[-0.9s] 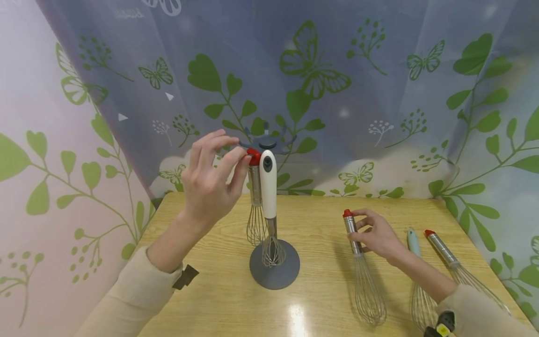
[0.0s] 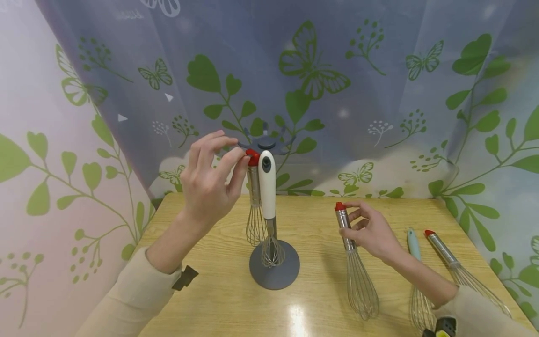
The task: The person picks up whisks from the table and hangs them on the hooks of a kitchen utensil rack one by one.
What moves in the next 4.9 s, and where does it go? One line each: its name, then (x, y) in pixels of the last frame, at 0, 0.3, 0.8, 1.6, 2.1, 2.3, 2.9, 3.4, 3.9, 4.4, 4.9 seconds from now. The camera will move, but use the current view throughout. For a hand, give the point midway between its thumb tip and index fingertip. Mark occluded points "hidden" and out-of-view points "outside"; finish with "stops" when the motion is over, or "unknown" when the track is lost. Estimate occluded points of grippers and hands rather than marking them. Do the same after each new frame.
steel whisk with red cap: (352, 253) (351, 248) (348, 244) (341, 236) (337, 231) (337, 229) (332, 223) (330, 219) (327, 211) (328, 205) (329, 203)
right hand: (338, 215) (338, 210) (332, 207) (324, 199) (320, 196) (319, 194) (314, 187) (311, 183) (309, 175) (308, 168) (306, 166)

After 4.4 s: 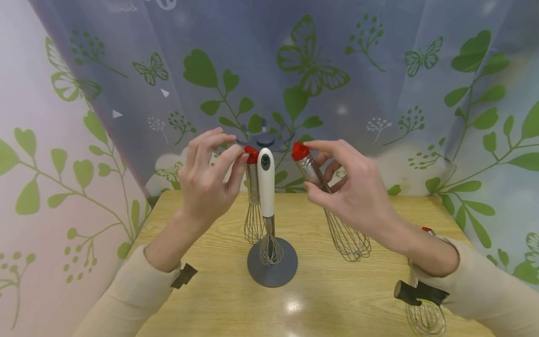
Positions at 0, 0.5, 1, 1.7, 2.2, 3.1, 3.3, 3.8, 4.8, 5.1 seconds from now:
steel whisk with red cap: (327, 203) (328, 201) (330, 202) (322, 204) (315, 201) (301, 199) (298, 199) (291, 199) (283, 198) (284, 199)
right hand: (307, 166) (305, 163) (303, 164) (298, 168) (295, 169) (291, 170) (289, 171) (286, 172) stops

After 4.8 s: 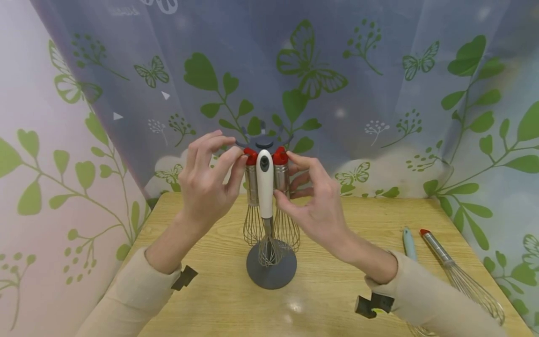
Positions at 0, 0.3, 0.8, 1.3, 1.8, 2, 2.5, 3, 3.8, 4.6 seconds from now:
right hand: (282, 174) (283, 174) (284, 175) (293, 175) (309, 177) (317, 177) (335, 177) (356, 182) (375, 190) (387, 203)

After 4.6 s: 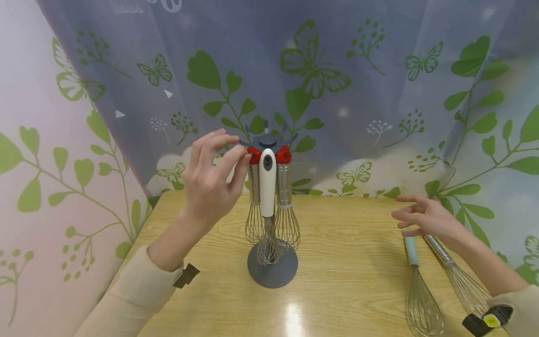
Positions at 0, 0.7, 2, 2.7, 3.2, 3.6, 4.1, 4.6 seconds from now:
right hand: (389, 203) (398, 213) (408, 227) (407, 232) (406, 234) (404, 237) stops

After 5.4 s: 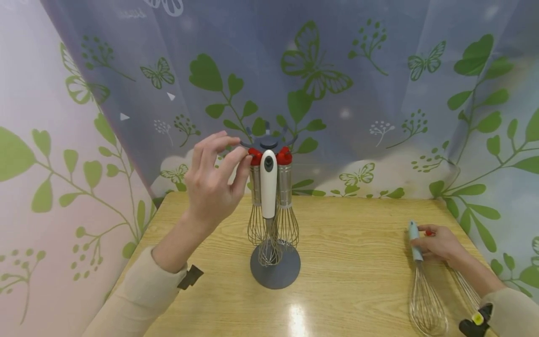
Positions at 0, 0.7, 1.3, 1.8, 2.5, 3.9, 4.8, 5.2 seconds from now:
whisk with light blue handle: (419, 266) (417, 262) (404, 255) (392, 251) (376, 245) (347, 231) (336, 224) (331, 222)
right hand: (409, 230) (403, 225) (391, 218) (382, 213) (369, 205) (347, 193) (336, 184) (332, 183)

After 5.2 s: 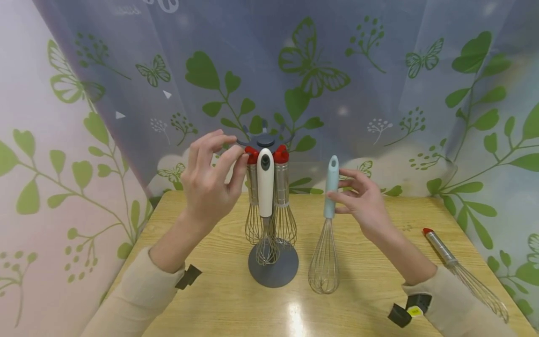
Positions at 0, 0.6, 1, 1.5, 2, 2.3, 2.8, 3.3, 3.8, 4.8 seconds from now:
whisk with light blue handle: (328, 221) (322, 219) (318, 215) (316, 208) (317, 200) (317, 195) (318, 192) (317, 189) (319, 185) (326, 180)
right hand: (330, 181) (322, 178) (316, 175) (314, 168) (312, 162) (310, 158) (309, 156) stops

